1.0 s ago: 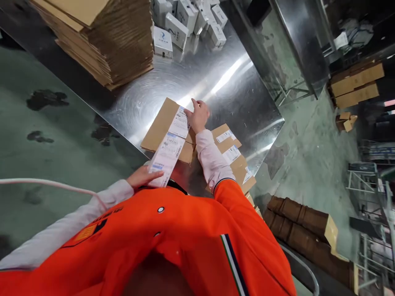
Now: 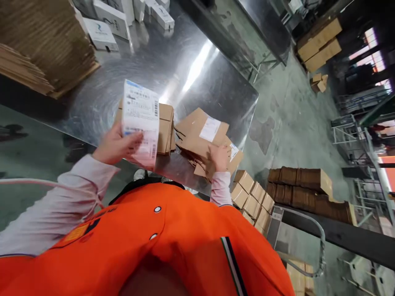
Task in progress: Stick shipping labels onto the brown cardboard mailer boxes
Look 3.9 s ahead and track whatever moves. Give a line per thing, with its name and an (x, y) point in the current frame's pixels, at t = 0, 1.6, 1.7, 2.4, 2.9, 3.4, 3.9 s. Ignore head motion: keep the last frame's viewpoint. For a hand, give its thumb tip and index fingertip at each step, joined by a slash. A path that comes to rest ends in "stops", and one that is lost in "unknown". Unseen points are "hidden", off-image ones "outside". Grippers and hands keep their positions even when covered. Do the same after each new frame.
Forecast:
strip of white shipping labels: (141, 123) (74, 158) (68, 165) (70, 171) (89, 182) (129, 178) (132, 168)
flat brown cardboard mailer: (162, 127) (100, 75) (116, 53) (125, 119) (134, 147) (142, 133) (130, 136)
left hand: (152, 136)/(144, 129) (63, 151)/(65, 147) (61, 160)/(62, 154) (65, 161)/(63, 160) (91, 172)/(88, 169) (132, 167)/(126, 166) (131, 153)/(127, 162)
right hand: (205, 142)/(211, 138) (139, 57)/(145, 73) (148, 71)/(152, 79) (155, 136)/(146, 135) (160, 127)/(155, 122) (139, 141)/(140, 127) (126, 153)/(129, 153)

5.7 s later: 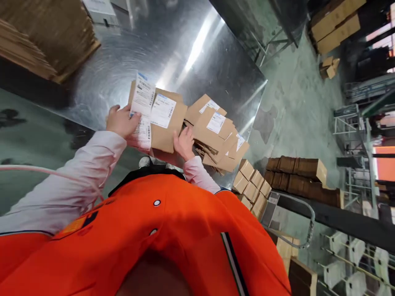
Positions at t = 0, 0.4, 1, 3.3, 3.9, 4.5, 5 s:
strip of white shipping labels: hidden hidden (157, 147) (154, 149) (152, 152) (123, 164) (103, 170)
flat brown cardboard mailer: (162, 120) (211, 122) (209, 126) hidden hidden hidden hidden
flat brown cardboard mailer: hidden hidden hidden (154, 115) (151, 115) (129, 136) (118, 136)
white shipping label: (163, 111) (218, 114) (213, 121) hidden hidden hidden hidden
right hand: (171, 133)/(179, 127) (211, 129)/(215, 126) (158, 134)/(158, 135) unknown

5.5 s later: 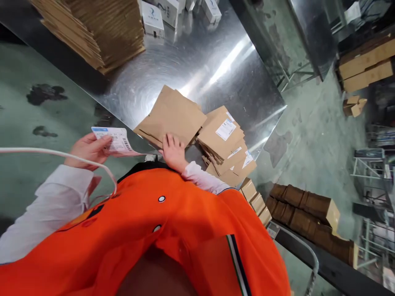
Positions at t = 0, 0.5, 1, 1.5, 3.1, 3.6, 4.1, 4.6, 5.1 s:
strip of white shipping labels: (114, 141) (143, 146) (143, 148) (132, 138) (156, 139) (142, 110) (149, 123) (158, 137) (159, 139)
flat brown cardboard mailer: (173, 118) (171, 117) (197, 92) (162, 109) (162, 109) (162, 109) (208, 120) (223, 137) (223, 137)
white shipping label: hidden hidden hidden hidden (178, 111) (179, 109) (214, 116) (233, 134) (233, 134)
white shipping label: hidden hidden hidden hidden hidden hidden hidden (160, 133) (171, 123)
left hand: (118, 141)/(111, 135) (149, 144)/(145, 142) (146, 148)/(144, 144) (136, 136)/(133, 131) (161, 144)/(161, 140) (143, 123)/(141, 125) unknown
right hand: (164, 147)/(163, 134) (184, 118)/(191, 104) (217, 97)/(219, 106) (153, 134)/(154, 141) (186, 100)/(189, 104) (159, 127)/(159, 116) (216, 139)/(225, 136) (154, 140)/(156, 135) (181, 115)/(182, 117)

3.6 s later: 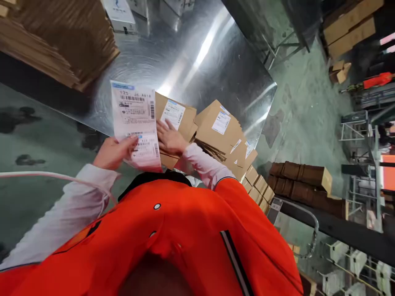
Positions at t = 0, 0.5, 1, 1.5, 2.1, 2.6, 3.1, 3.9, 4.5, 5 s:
strip of white shipping labels: (136, 125) (148, 138) (161, 151) (161, 150) (130, 170) (155, 131) (166, 122) (169, 149) (163, 163) (161, 122)
flat brown cardboard mailer: (173, 127) (208, 123) (223, 135) (223, 135) (223, 135) (223, 135) hidden hidden hidden hidden
flat brown cardboard mailer: hidden hidden (168, 127) (168, 127) (168, 127) (171, 134) (232, 140) stops
flat brown cardboard mailer: hidden hidden hidden hidden hidden hidden (167, 123) (167, 123) (167, 123) (177, 126)
white shipping label: (173, 114) (210, 114) (231, 129) (231, 129) (231, 129) (231, 129) hidden hidden hidden hidden
white shipping label: hidden hidden (162, 145) (169, 132) (170, 125) (170, 132) (238, 135) stops
white shipping label: hidden hidden hidden hidden hidden hidden hidden (170, 142) (173, 116) (177, 116)
right hand: (157, 137)/(154, 126) (217, 138)/(225, 133) (157, 154)/(157, 148) (176, 121)/(177, 121) (166, 120)/(170, 107) (181, 146)/(190, 142) (222, 142)/(231, 139) (172, 128)/(173, 129) (168, 107)/(171, 96) (183, 139)/(189, 133)

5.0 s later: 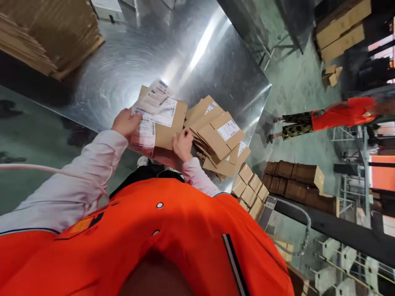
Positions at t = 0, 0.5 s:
strip of white shipping labels: (148, 118) (161, 116)
flat brown cardboard mailer: (163, 120) (223, 136)
white shipping label: (165, 112) (228, 129)
left hand: (138, 114)/(136, 114) (156, 129)/(151, 129)
right hand: (172, 135)/(179, 130) (210, 144)/(214, 140)

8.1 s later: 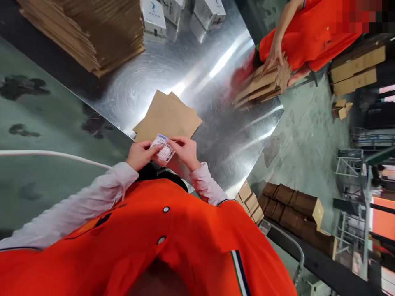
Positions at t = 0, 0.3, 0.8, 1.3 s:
strip of white shipping labels: (162, 149) (160, 147) (165, 143) (165, 137)
left hand: (163, 146)/(158, 150) (162, 139)/(157, 146) (171, 145)/(166, 142) (168, 150)/(166, 146)
right hand: (166, 140)/(166, 141) (160, 136)/(161, 134) (168, 126)/(169, 127) (177, 102)/(180, 103)

